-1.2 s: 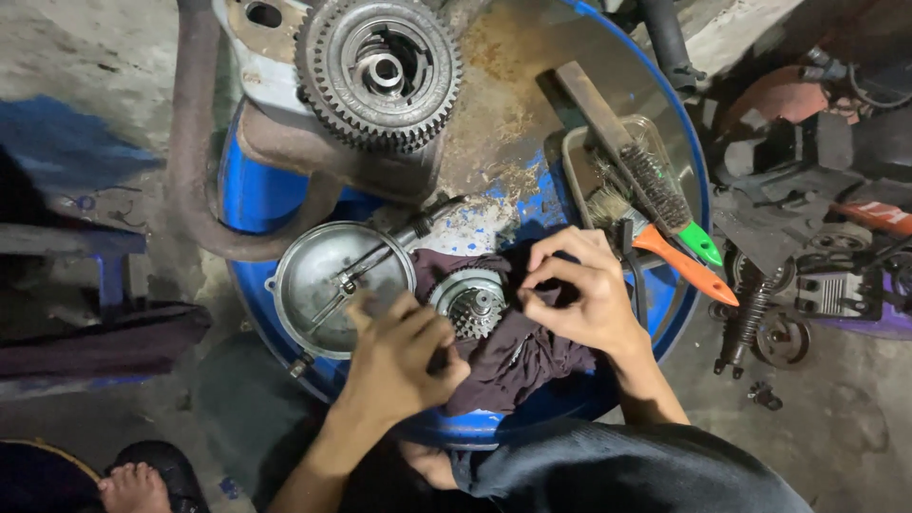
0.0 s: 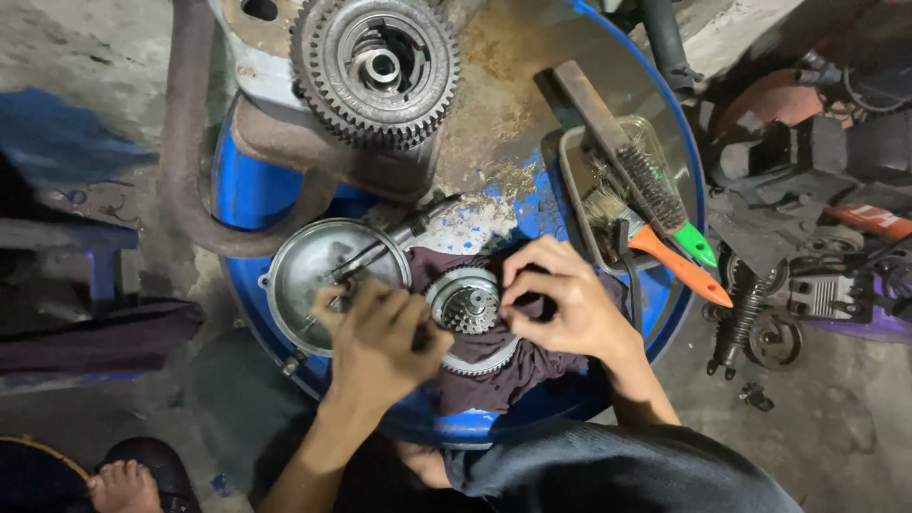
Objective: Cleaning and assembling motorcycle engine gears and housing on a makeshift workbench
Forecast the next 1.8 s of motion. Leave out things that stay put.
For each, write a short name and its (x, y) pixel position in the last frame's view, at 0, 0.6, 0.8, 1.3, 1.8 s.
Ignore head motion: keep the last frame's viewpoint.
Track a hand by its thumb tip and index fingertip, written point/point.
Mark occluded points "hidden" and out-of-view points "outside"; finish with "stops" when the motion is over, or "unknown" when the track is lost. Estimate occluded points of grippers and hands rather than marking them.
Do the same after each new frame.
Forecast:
dark maroon cleaning rag: (502, 359) (490, 362) (489, 354) (488, 356) (501, 328)
left hand: (426, 322)/(421, 330) (418, 325)/(403, 335) (419, 333)/(407, 337) (428, 337)/(416, 330) (491, 401)/(449, 293)
right hand: (501, 307)/(510, 305) (492, 321)/(502, 321) (494, 302)/(507, 304) (504, 310)/(510, 310) (482, 397)/(479, 287)

